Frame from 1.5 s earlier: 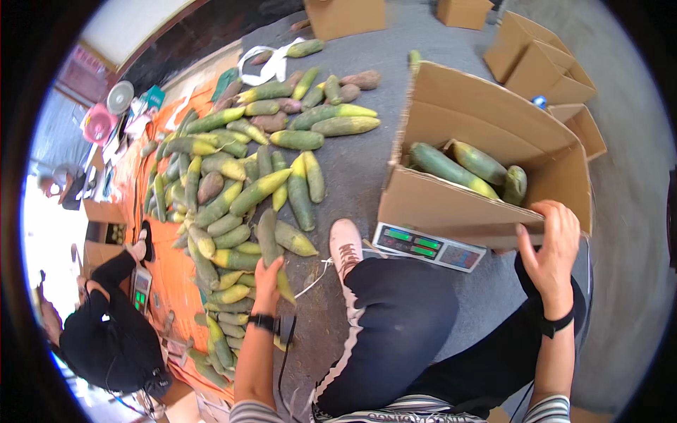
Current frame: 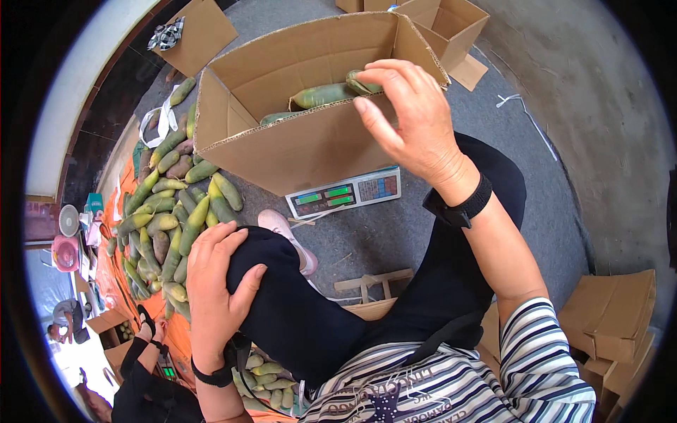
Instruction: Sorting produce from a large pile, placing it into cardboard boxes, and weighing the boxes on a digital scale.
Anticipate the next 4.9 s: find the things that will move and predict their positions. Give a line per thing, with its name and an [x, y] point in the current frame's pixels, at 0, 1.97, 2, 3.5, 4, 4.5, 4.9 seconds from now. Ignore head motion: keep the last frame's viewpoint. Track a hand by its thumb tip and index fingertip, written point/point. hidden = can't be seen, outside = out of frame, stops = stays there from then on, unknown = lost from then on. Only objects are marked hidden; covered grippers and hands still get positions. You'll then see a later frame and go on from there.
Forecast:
open cardboard box: hidden [522, 361] [522, 361] [522, 361] [519, 352] [500, 359] [493, 372]
left hand: [256, 269]/[240, 234] [245, 253]/[230, 229] [245, 253]/[229, 229] [246, 241]/[232, 219] [248, 255]/[233, 229] [259, 244]/[244, 220] [235, 248]/[226, 224]
right hand: [362, 106]/[366, 79] [406, 260]/[414, 221] [406, 260]/[413, 221] [450, 226]/[445, 227] [491, 316]/[501, 309] [487, 343]/[494, 338] [483, 358]/[488, 353]

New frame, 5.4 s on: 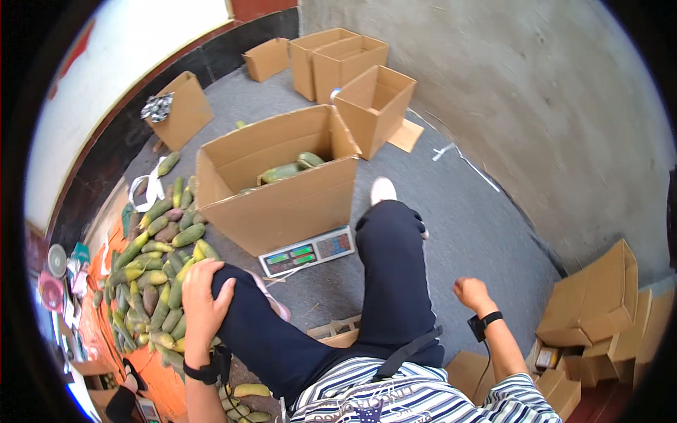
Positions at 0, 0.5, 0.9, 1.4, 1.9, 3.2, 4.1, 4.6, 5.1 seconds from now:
open cardboard box: [280, 180] [280, 180] [280, 180] [296, 184] [299, 187] [517, 348] [490, 326] stops
open cardboard box: [373, 108] [373, 108] [373, 108] [373, 108] [373, 108] [373, 108] [373, 108] [373, 108] [395, 128]
left hand: [228, 283]/[219, 267] [234, 237]/[226, 200] [203, 177]/[188, 183] [216, 189]/[208, 192] [213, 193]/[214, 194] [511, 306]/[503, 302] [242, 276]/[230, 262] [235, 287]/[220, 270] [237, 283]/[224, 266]
right hand: [454, 289]/[459, 288] [460, 162]/[456, 176] [432, 134]/[434, 148] [343, 141]/[369, 143] [350, 144]/[368, 144] [542, 379]/[546, 386] [457, 212]/[461, 211] [383, 124]/[384, 108] [393, 148]/[401, 146]

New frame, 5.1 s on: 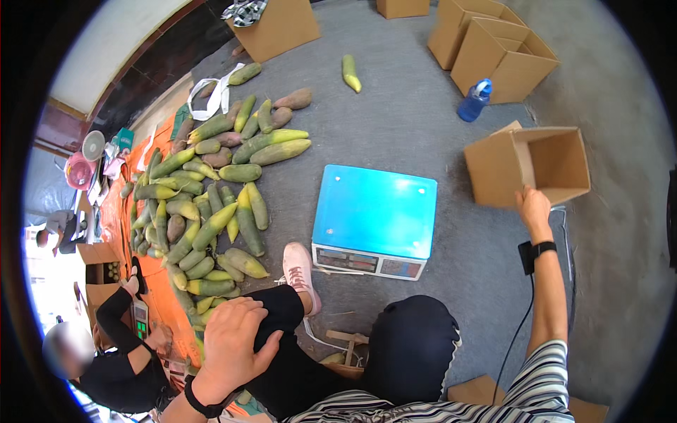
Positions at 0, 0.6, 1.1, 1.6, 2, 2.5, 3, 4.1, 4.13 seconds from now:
open cardboard box: [527, 166] [518, 248] [527, 236] [399, 199] [381, 200] [383, 193] [382, 189] [389, 192] [388, 192]
pale yellow-green radish: hidden hidden hidden hidden hidden hidden [231, 358] [253, 297] [247, 288]
left hand: [273, 335]/[262, 316] [281, 341]/[267, 325] [281, 344]/[268, 329] [284, 343]/[268, 329] [270, 340]/[258, 326] [275, 342]/[258, 329] [261, 334]/[262, 330] [251, 324]/[251, 314] [246, 320]/[242, 306]
right hand: [516, 194]/[525, 196] [506, 294]/[518, 279] [532, 292]/[536, 284] [412, 246]/[416, 238] [403, 249]/[403, 231] [426, 252]/[423, 223] [412, 241]/[413, 224] [405, 250]/[413, 241] [403, 250]/[412, 241]

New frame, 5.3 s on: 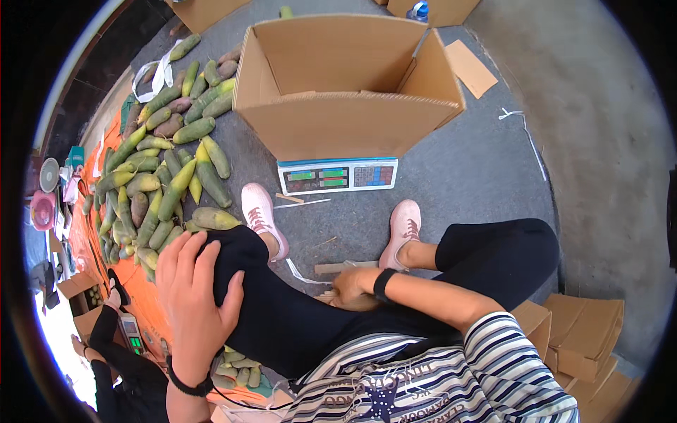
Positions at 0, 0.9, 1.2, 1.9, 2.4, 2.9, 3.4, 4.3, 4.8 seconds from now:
small wooden stool: [345, 286] [323, 304] [337, 278] [335, 274] [317, 273] [345, 278] stops
left hand: [233, 279]/[213, 245] [199, 239]/[197, 212] [200, 255]/[196, 225] [185, 236]/[181, 214] [178, 233]/[171, 220] [196, 207]/[188, 193] [191, 223]/[184, 205] [200, 234]/[192, 214] [217, 261]/[217, 263]
right hand: [334, 308]/[336, 292] [338, 324]/[332, 324] [338, 314]/[333, 314] [333, 311]/[328, 301] [328, 301]/[323, 293] [350, 186]/[352, 164] [442, 65]/[462, 51] [439, 79]/[444, 76] [441, 74]/[450, 74]

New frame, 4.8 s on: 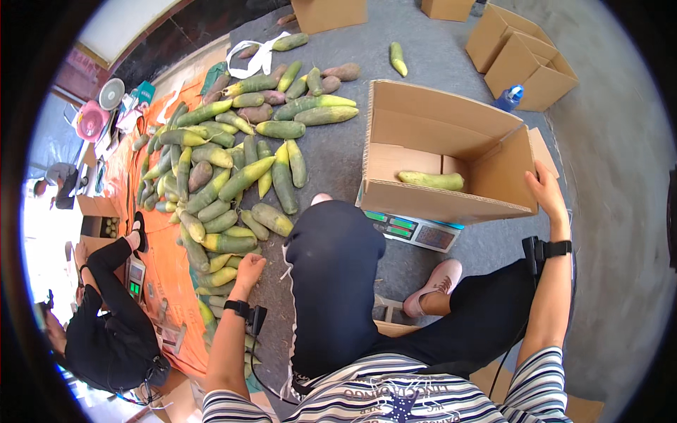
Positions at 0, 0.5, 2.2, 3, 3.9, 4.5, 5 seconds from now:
open cardboard box: [450, 153] [454, 162] [452, 157] [447, 167] [450, 163] [452, 160] [453, 167]
stubby grey-green radish: [272, 219] [280, 223] [421, 191] stops
green radish with yellow tip: [245, 178] [245, 178] [245, 178] [256, 188] [416, 167] [433, 154] [433, 154]
left hand: [263, 257]/[262, 258] [293, 225]/[282, 234] [273, 194]/[264, 183] [262, 212]/[245, 210] [384, 166]/[387, 125] [293, 224]/[282, 221] [295, 204]/[283, 207]

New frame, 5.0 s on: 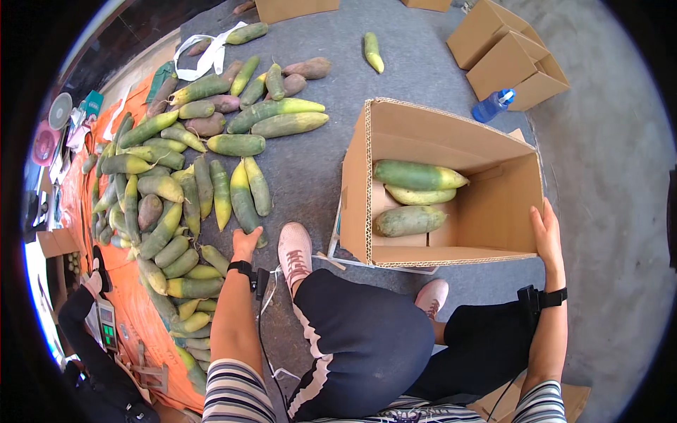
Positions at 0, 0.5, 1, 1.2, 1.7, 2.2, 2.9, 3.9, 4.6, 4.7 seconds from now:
long dark green radish with yellow tip: [244, 201] [250, 202] [234, 200] [251, 219] [304, 177] [430, 199] stops
thick green radish with yellow end: hidden hidden hidden hidden [279, 374] [279, 374] [239, 321] [351, 173] [392, 161] [392, 161]
left hand: [259, 228]/[246, 232] [264, 224]/[249, 227] [253, 221]/[238, 226] [249, 229]/[254, 231] [274, 293]/[248, 229] [279, 268]/[279, 248] [226, 321]/[225, 311] [343, 284]/[305, 205] [266, 333]/[254, 323] [278, 343]/[265, 328]
right hand: [535, 206]/[533, 196] [534, 207]/[534, 195] [529, 207]/[530, 195] [532, 208]/[535, 200] [521, 200]/[523, 193] [522, 200]/[525, 191] [532, 199]/[539, 187] [525, 203]/[527, 200] [527, 196]/[534, 181] [527, 196]/[535, 181]

